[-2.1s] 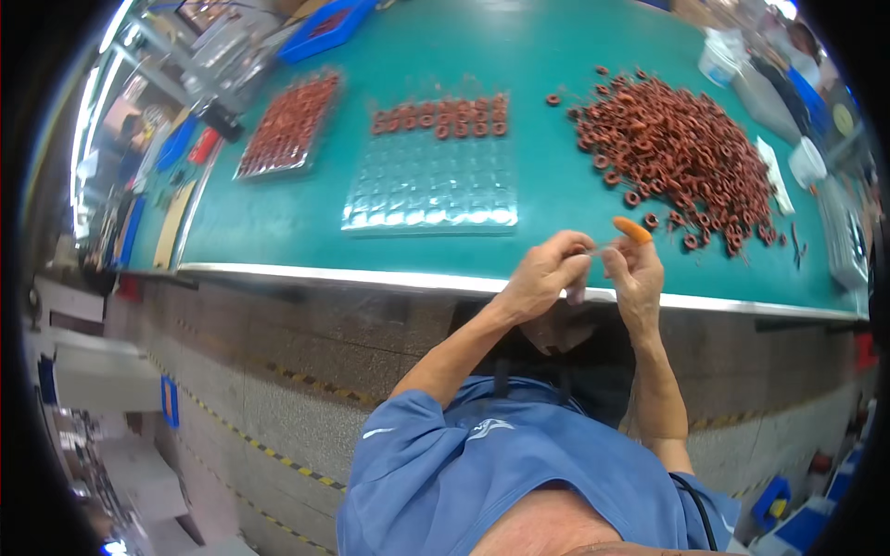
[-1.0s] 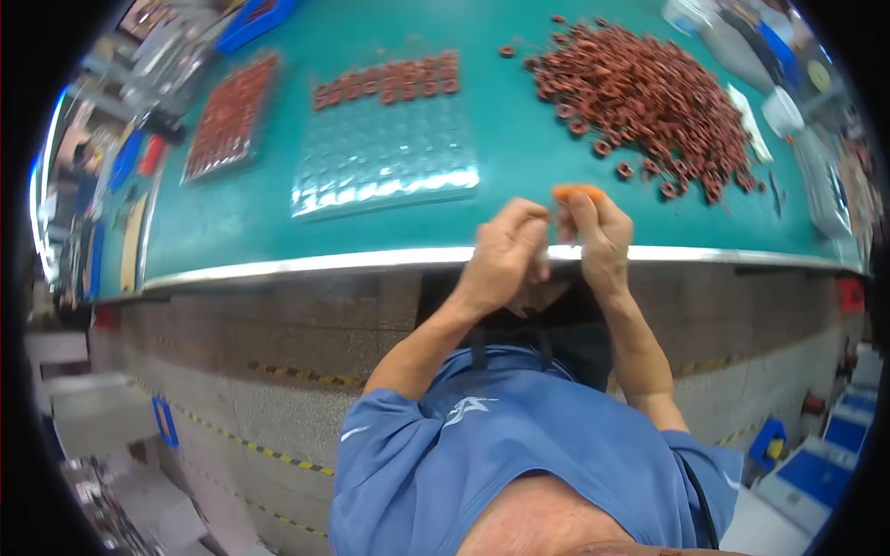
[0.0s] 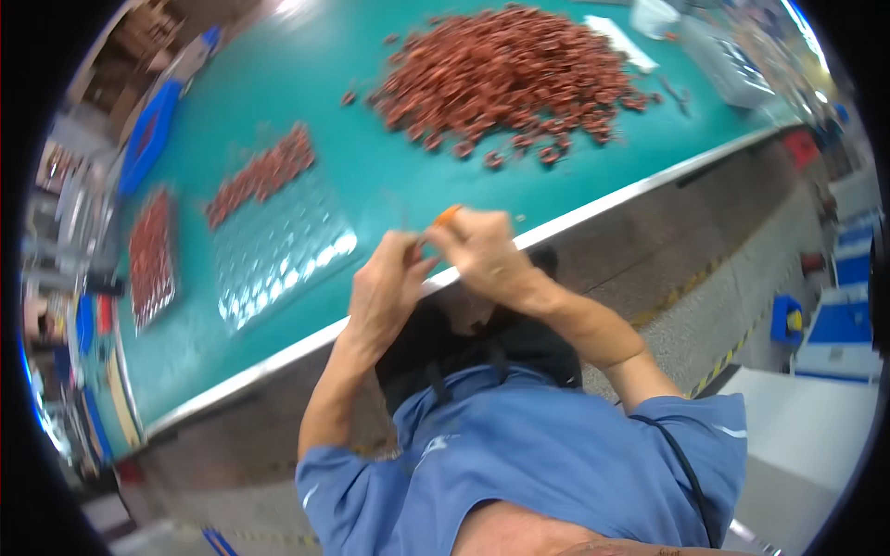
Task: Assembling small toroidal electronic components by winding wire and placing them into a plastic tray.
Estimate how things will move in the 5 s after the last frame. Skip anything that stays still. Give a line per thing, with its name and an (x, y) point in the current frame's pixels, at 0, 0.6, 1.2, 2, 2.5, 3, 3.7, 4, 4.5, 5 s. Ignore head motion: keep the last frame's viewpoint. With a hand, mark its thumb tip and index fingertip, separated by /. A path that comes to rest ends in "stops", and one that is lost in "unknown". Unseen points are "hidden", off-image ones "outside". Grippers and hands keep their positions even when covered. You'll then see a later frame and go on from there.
copper-wound toroidal coil: (419, 246) (384, 264) (356, 259) (305, 186) stops
copper-wound toroidal coil: hidden hidden hidden hidden hidden (390, 191) (409, 228) (420, 217) (398, 221) (408, 218)
left hand: (427, 264)/(413, 247) (387, 260)/(377, 234) (368, 261)/(350, 245) (348, 254)/(326, 239) (342, 252)/(329, 238) (376, 195)/(396, 186) (389, 210)/(413, 219) (418, 226)/(423, 220) (381, 209)/(401, 207) (411, 224)/(407, 204)
right hand: (432, 243)/(432, 239) (392, 243)/(385, 225) (357, 233)/(362, 226) (353, 149)/(335, 111) (421, 136)/(410, 118) (407, 199)/(383, 174) (413, 234)/(402, 220) (421, 201)/(427, 195) (421, 187)/(423, 190) (430, 200)/(423, 203)

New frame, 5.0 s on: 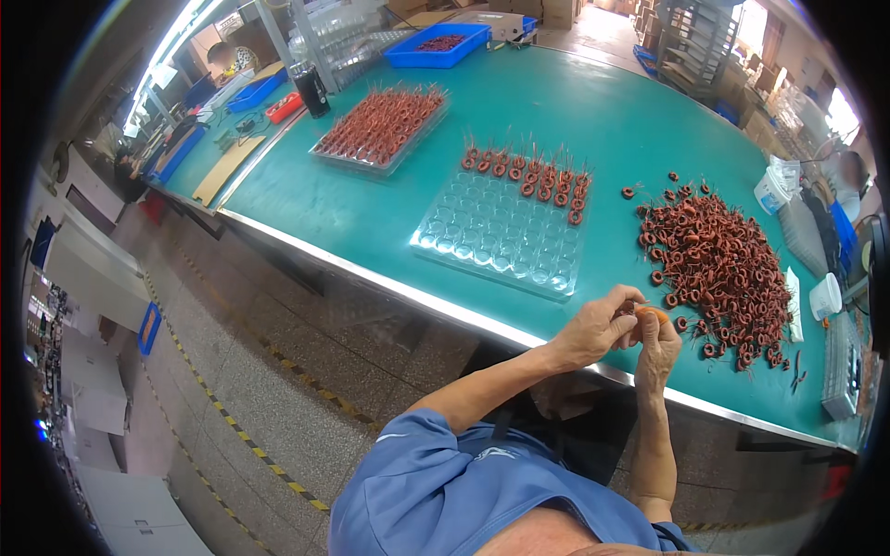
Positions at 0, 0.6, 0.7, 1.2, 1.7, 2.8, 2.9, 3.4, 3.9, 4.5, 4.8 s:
copper-wound toroidal coil: (629, 310) (620, 324) (618, 327) (620, 328) (592, 305) (585, 311) (579, 310) (575, 298) (553, 280) (558, 212) (558, 212)
left hand: (636, 316)/(642, 303) (623, 318)/(627, 328) (621, 320)/(623, 328) (617, 332)/(625, 328) (598, 308)/(606, 305) (593, 324)/(587, 309) (584, 315)/(587, 301) (574, 297)/(585, 296) (561, 290)/(556, 274) (544, 300)/(541, 272) (547, 300)/(548, 275)
right hand: (649, 313)/(637, 309) (657, 310)/(649, 305) (652, 313)/(641, 318) (647, 325)/(651, 312) (629, 312)/(619, 315) (608, 308)/(601, 316) (603, 309)/(597, 315) (592, 299)/(596, 286) (568, 265)/(574, 261) (574, 184)/(589, 174) (637, 199)/(637, 196)

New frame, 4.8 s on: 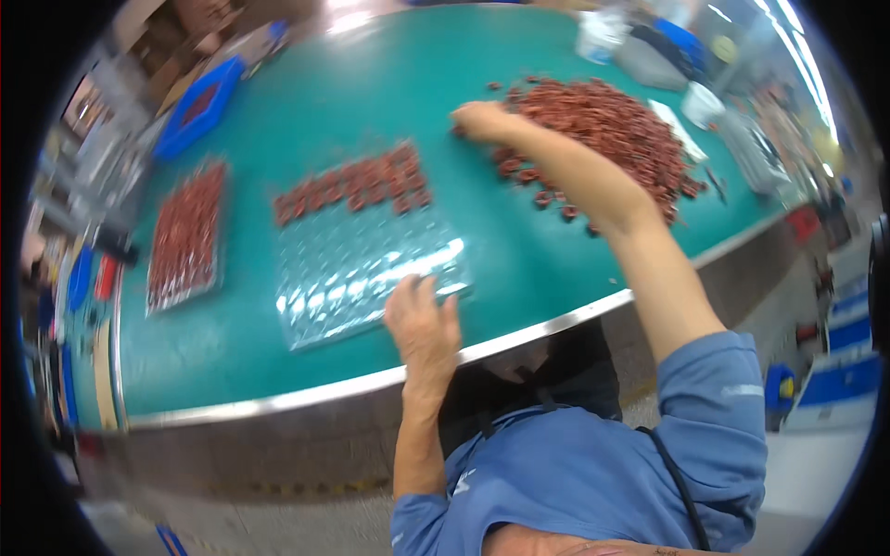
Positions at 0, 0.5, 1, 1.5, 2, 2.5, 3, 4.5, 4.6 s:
copper-wound toroidal coil: (459, 131) (474, 245) (526, 275) (510, 270) (510, 270) (505, 279) (522, 298) (511, 287) (511, 287)
left hand: (447, 300)/(429, 279) (471, 264)/(445, 234) (511, 272)/(516, 268) (506, 263)/(511, 251) (522, 273)/(517, 249) (516, 278)/(515, 266) (535, 297)/(537, 282) (523, 299)/(514, 273) (524, 298)/(513, 273)
right hand: (461, 132)/(460, 128) (481, 250)/(469, 238) (523, 269)/(524, 262) (531, 253)/(528, 246) (534, 251)/(523, 251) (545, 250)/(535, 249) (545, 278)/(549, 269) (530, 271)/(531, 281) (531, 273)/(532, 281)

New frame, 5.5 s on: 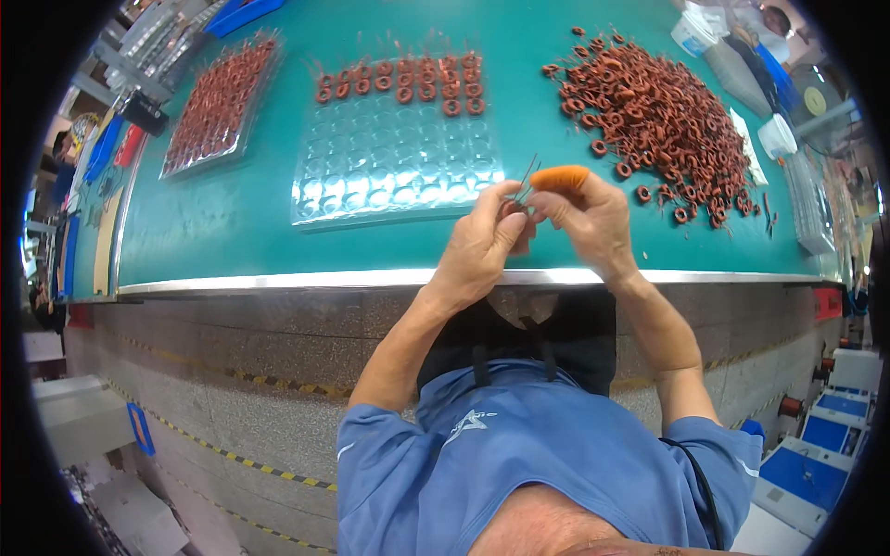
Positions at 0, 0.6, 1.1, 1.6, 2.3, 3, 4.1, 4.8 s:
copper-wound toroidal coil: (515, 211) (426, 108) stops
copper-wound toroidal coil: hidden hidden hidden (576, 65) (545, 184) (551, 182) (534, 228) (541, 253)
left hand: (522, 218)/(528, 199) (476, 204)/(468, 177) (472, 201)/(468, 178) (472, 196)/(469, 174) (560, 188)/(563, 178) (570, 190)/(569, 169) (542, 228)/(549, 231) (549, 244)/(557, 246)
right hand: (536, 195)/(535, 181) (423, 93)/(422, 88) (546, 62)/(534, 47) (574, 53)/(573, 51) (565, 160)/(555, 161) (586, 185)/(572, 182) (575, 222)/(573, 209) (573, 240)/(560, 228)

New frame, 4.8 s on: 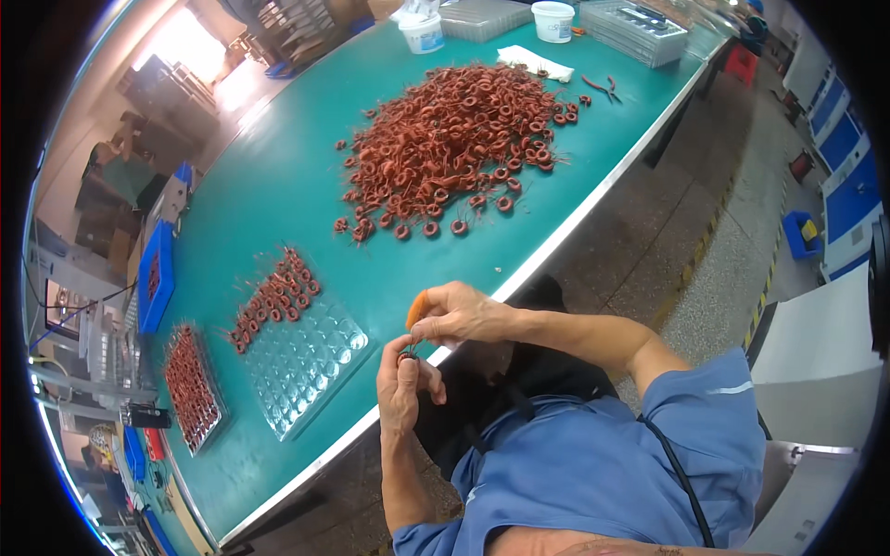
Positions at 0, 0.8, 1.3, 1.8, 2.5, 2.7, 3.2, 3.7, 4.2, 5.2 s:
copper-wound toroidal coil: (407, 359) (451, 335) (432, 340) (427, 345) (432, 344) (420, 342) (384, 351) (274, 330) stops
copper-wound toroidal coil: (341, 225) (341, 225) (341, 225) (341, 225) (341, 225) (341, 225) (341, 225) (341, 225) (339, 230) (360, 265)
left hand: (399, 353)/(420, 340) (438, 334)/(451, 328) (434, 335)/(434, 324) (434, 340)/(433, 332) (451, 355)/(433, 336) (421, 347)/(424, 330) (394, 350)/(387, 339) (371, 357)/(352, 348) (367, 357)/(356, 350) (353, 262)/(377, 257)
right hand: (416, 333)/(412, 326) (459, 309)/(448, 303) (448, 320)/(447, 318) (449, 293)/(445, 296) (444, 329)/(451, 332) (438, 314)/(441, 321) (385, 328)/(389, 328) (267, 317)/(271, 310) (348, 225)/(339, 210) (382, 187)/(384, 152)

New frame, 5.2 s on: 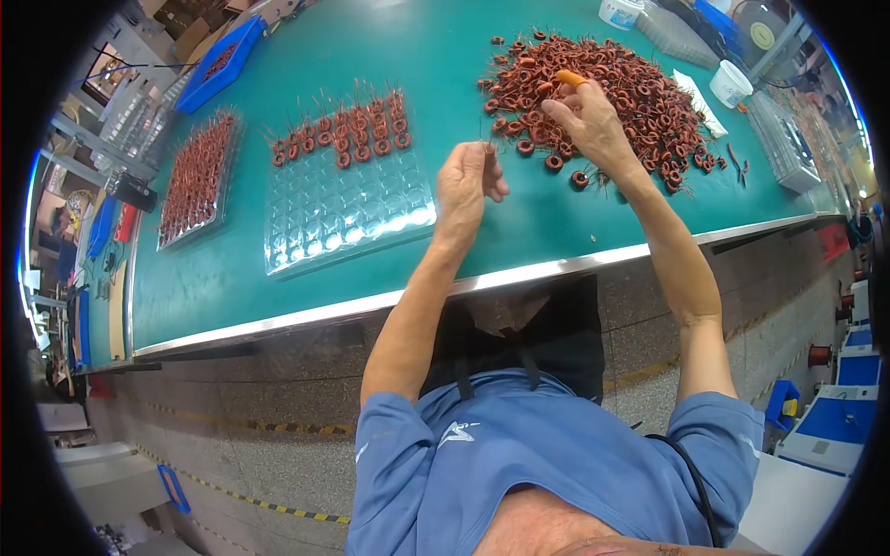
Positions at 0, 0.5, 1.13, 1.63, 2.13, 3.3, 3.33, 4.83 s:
copper-wound toroidal coil: (487, 150) (507, 182) (517, 185) (513, 191) (509, 203) (513, 229) (511, 231) (489, 249)
left hand: (476, 144)/(496, 156) (504, 179)/(512, 181) (497, 174)/(514, 176) (526, 194)/(527, 177) (510, 200)/(516, 203) (512, 225)/(522, 225) (511, 225)/(522, 226) (486, 262)/(491, 249)
right hand: (545, 101)/(561, 76) (517, 163)/(512, 163) (521, 174)/(527, 178) (547, 186)/(530, 199) (542, 185)/(533, 188) (534, 221)/(536, 211) (534, 223)/(537, 213) (511, 236)/(507, 249)

